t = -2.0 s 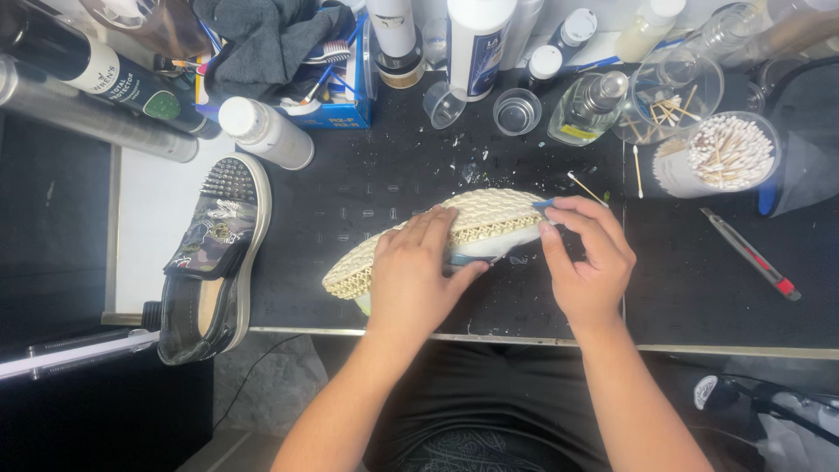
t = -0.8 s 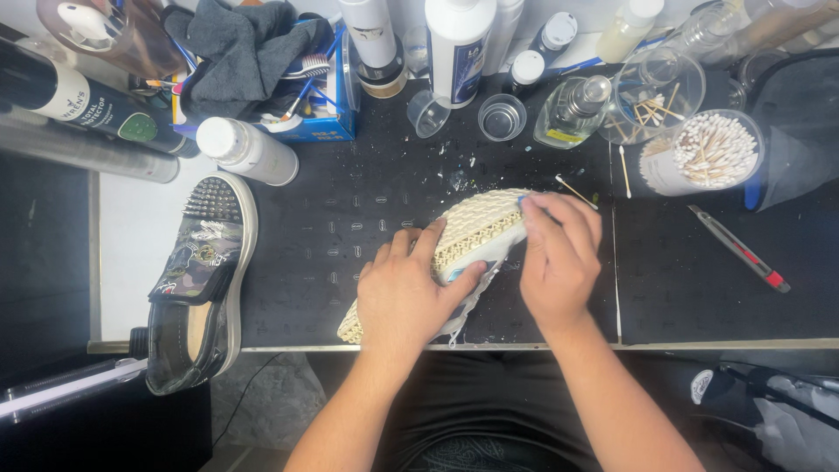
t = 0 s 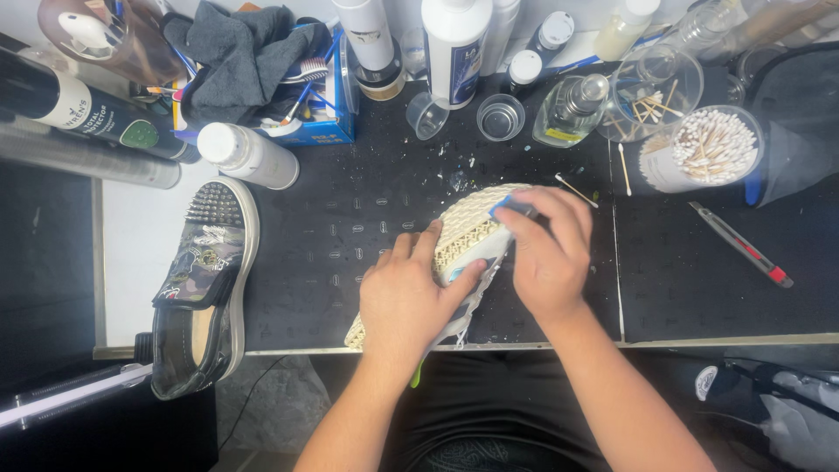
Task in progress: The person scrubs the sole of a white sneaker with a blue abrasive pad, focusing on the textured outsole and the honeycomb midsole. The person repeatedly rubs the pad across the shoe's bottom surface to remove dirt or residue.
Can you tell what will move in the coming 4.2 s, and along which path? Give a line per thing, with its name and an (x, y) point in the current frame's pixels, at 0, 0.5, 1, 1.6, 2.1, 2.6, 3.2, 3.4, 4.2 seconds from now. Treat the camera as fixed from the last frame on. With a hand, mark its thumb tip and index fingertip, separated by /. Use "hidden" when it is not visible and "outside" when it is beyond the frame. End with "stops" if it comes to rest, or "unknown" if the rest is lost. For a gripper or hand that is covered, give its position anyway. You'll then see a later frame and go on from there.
small blue abrasive pad: (506, 207) (570, 241) (555, 279) (547, 281) (551, 286) (543, 291) (532, 291) (547, 299) (547, 306)
left hand: (484, 266)/(433, 222) (478, 290)/(491, 243) (500, 299)/(486, 262) (506, 304)/(485, 265) stops
right hand: (518, 223)/(503, 213) (581, 257)/(570, 253) (556, 291)/(548, 275) (544, 296)/(532, 276) (536, 294)/(534, 279) (525, 287)/(530, 279) (522, 290)/(525, 281) (529, 294)/(534, 287) (532, 296)/(537, 287)

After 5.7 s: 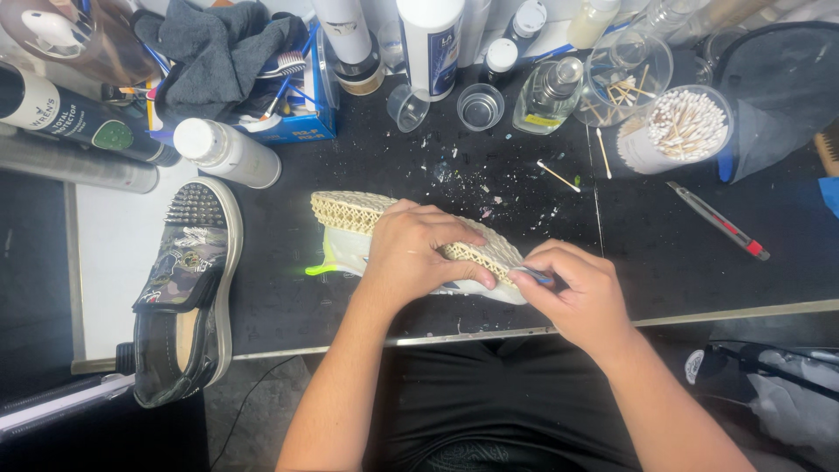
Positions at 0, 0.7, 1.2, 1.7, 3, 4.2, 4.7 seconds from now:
white sneaker with lattice sole: (418, 249) (417, 252) (417, 251) (419, 248) (463, 258) stops
small blue abrasive pad: (536, 275) (539, 283) (562, 284) (552, 284) (565, 235) (565, 243) (570, 259)
left hand: (493, 284)/(475, 246) (491, 285)/(474, 246) (488, 278)/(470, 240) (489, 278)/(472, 240) (537, 295)/(520, 247) (534, 305)/(515, 251) (537, 303)/(517, 252)
right hand: (513, 275)/(521, 271) (521, 281)/(527, 278) (546, 283)/(549, 279) (532, 280)/(538, 276) (551, 239)/(553, 234) (553, 251)/(557, 239) (559, 257)/(562, 255)

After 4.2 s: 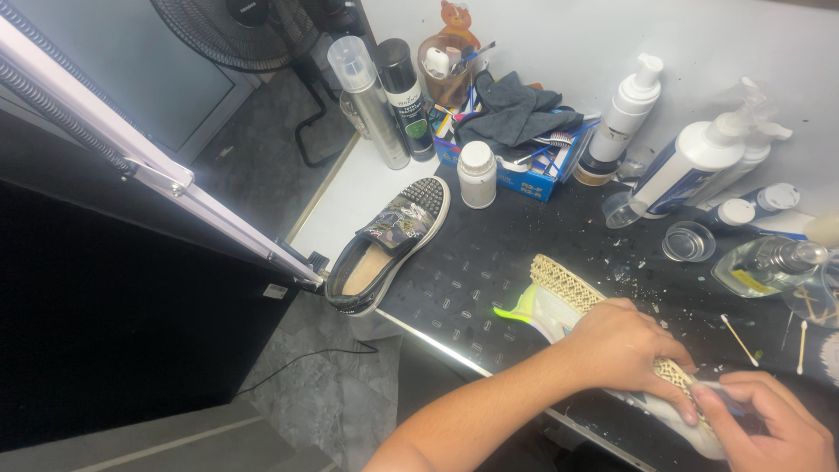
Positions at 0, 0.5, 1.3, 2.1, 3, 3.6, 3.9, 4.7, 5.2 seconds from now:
small blue abrasive pad: (721, 397) (730, 412) (699, 380) (718, 373) (703, 361) (692, 353) (655, 323) (678, 344) (682, 346)
left hand: (685, 427)/(676, 371) (688, 428)/(678, 374) (646, 385)/(640, 333) (657, 365)/(639, 316) (654, 372)/(661, 272) (657, 374)/(660, 280) (655, 373)/(653, 288) stops
right hand: (703, 399)/(712, 389) (716, 404)/(722, 403) (684, 384)/(694, 374) (680, 359)/(698, 358) (670, 354)/(695, 356) (667, 351)/(691, 355) (635, 324)/(649, 317) (657, 341)/(664, 336) (660, 343)/(663, 337)

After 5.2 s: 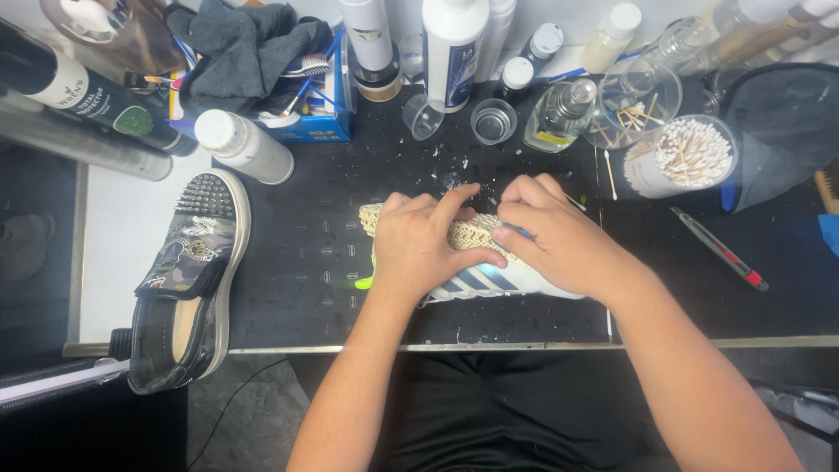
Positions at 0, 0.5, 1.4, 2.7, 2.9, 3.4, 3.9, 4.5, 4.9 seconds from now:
white sneaker with lattice sole: (472, 258) (470, 254) (468, 254) (471, 255) (471, 252) (468, 252) (476, 251) (417, 282) (411, 262)
small blue abrasive pad: (516, 231) (504, 226) (499, 224) (519, 228) (567, 253) (608, 274) (648, 294) (523, 324) (526, 262)
left hand: (506, 265)/(475, 189) (505, 264)/(471, 204) (504, 260)/(471, 214) (504, 263)/(472, 213) (503, 263)/(469, 215) (499, 264)/(469, 214) (439, 219)/(423, 185) (435, 237)/(405, 196) (417, 315)/(427, 232)
right hand: (498, 239)/(500, 229) (496, 236)/(498, 232) (498, 236)/(501, 230) (514, 238)/(517, 235) (561, 266)/(562, 264) (521, 247)/(527, 243) (647, 291)/(637, 289) (521, 330)/(509, 317) (541, 269)/(538, 261)

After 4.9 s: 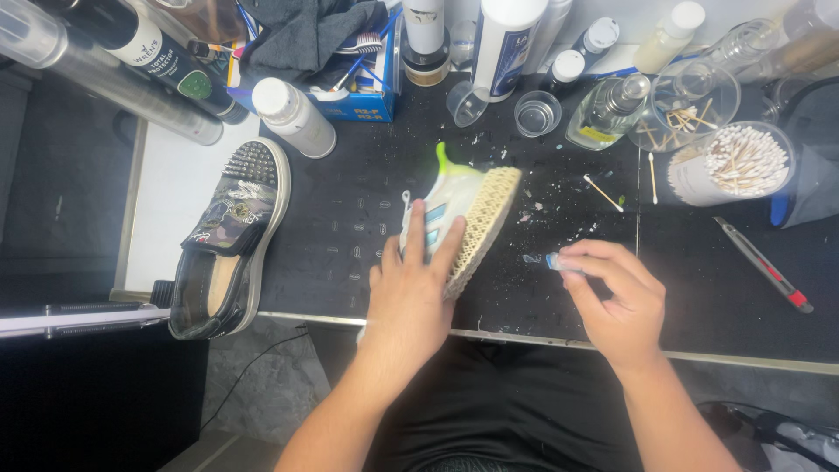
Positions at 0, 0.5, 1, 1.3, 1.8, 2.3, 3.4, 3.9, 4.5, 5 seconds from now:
white sneaker with lattice sole: (439, 249) (460, 220) (456, 222) (458, 223) (459, 223) (457, 224) (458, 232) (453, 227) (444, 237) (454, 237)
small blue abrasive pad: (554, 261) (560, 205) (546, 193) (547, 193) (549, 195) (545, 197) (528, 240) (505, 250) (557, 201) (552, 204)
left hand: (439, 302)/(458, 221) (450, 266)/(494, 208) (484, 228)/(484, 215) (488, 220)/(483, 215) (431, 198)/(425, 191) (436, 284)/(439, 203) (434, 290)/(458, 216) (436, 286)/(449, 211) (508, 258)/(505, 185) (518, 239)/(511, 179)
right hand: (569, 269)/(567, 260) (557, 216)/(557, 204) (534, 211)/(539, 193) (537, 212)/(542, 194) (535, 213)/(541, 196) (537, 213)/(534, 201) (511, 246)/(505, 236) (502, 260)/(502, 245) (563, 214)/(560, 198) (556, 215)/(555, 203)

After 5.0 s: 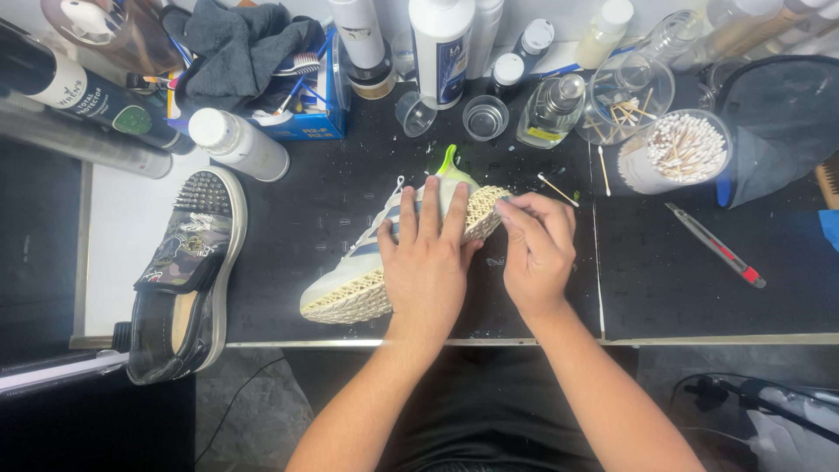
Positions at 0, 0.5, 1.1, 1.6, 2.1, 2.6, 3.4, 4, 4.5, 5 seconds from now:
white sneaker with lattice sole: (409, 249) (402, 267) (397, 249) (393, 250) (393, 247) (396, 253) (394, 252) (394, 252) (397, 254) (402, 258)
small blue abrasive pad: (502, 206) (517, 214) (532, 210) (504, 219) (492, 231) (484, 226) (488, 212) (484, 209) (505, 207) (523, 229)
left hand: (475, 243)/(459, 185) (466, 264)/(453, 185) (453, 252)/(476, 181) (455, 253)/(475, 181) (457, 251)/(473, 180) (458, 251)/(463, 172) (458, 253)/(463, 173) (459, 252)/(464, 173) (457, 249)/(468, 176) (451, 236)/(468, 179)
right hand: (508, 216)/(505, 205) (526, 209)/(524, 208) (528, 216)/(531, 199) (504, 225)/(503, 205) (496, 236)/(492, 216) (492, 233)/(488, 213) (497, 218)/(488, 198) (498, 215)/(483, 196) (511, 214)/(504, 198) (541, 218)/(524, 210)

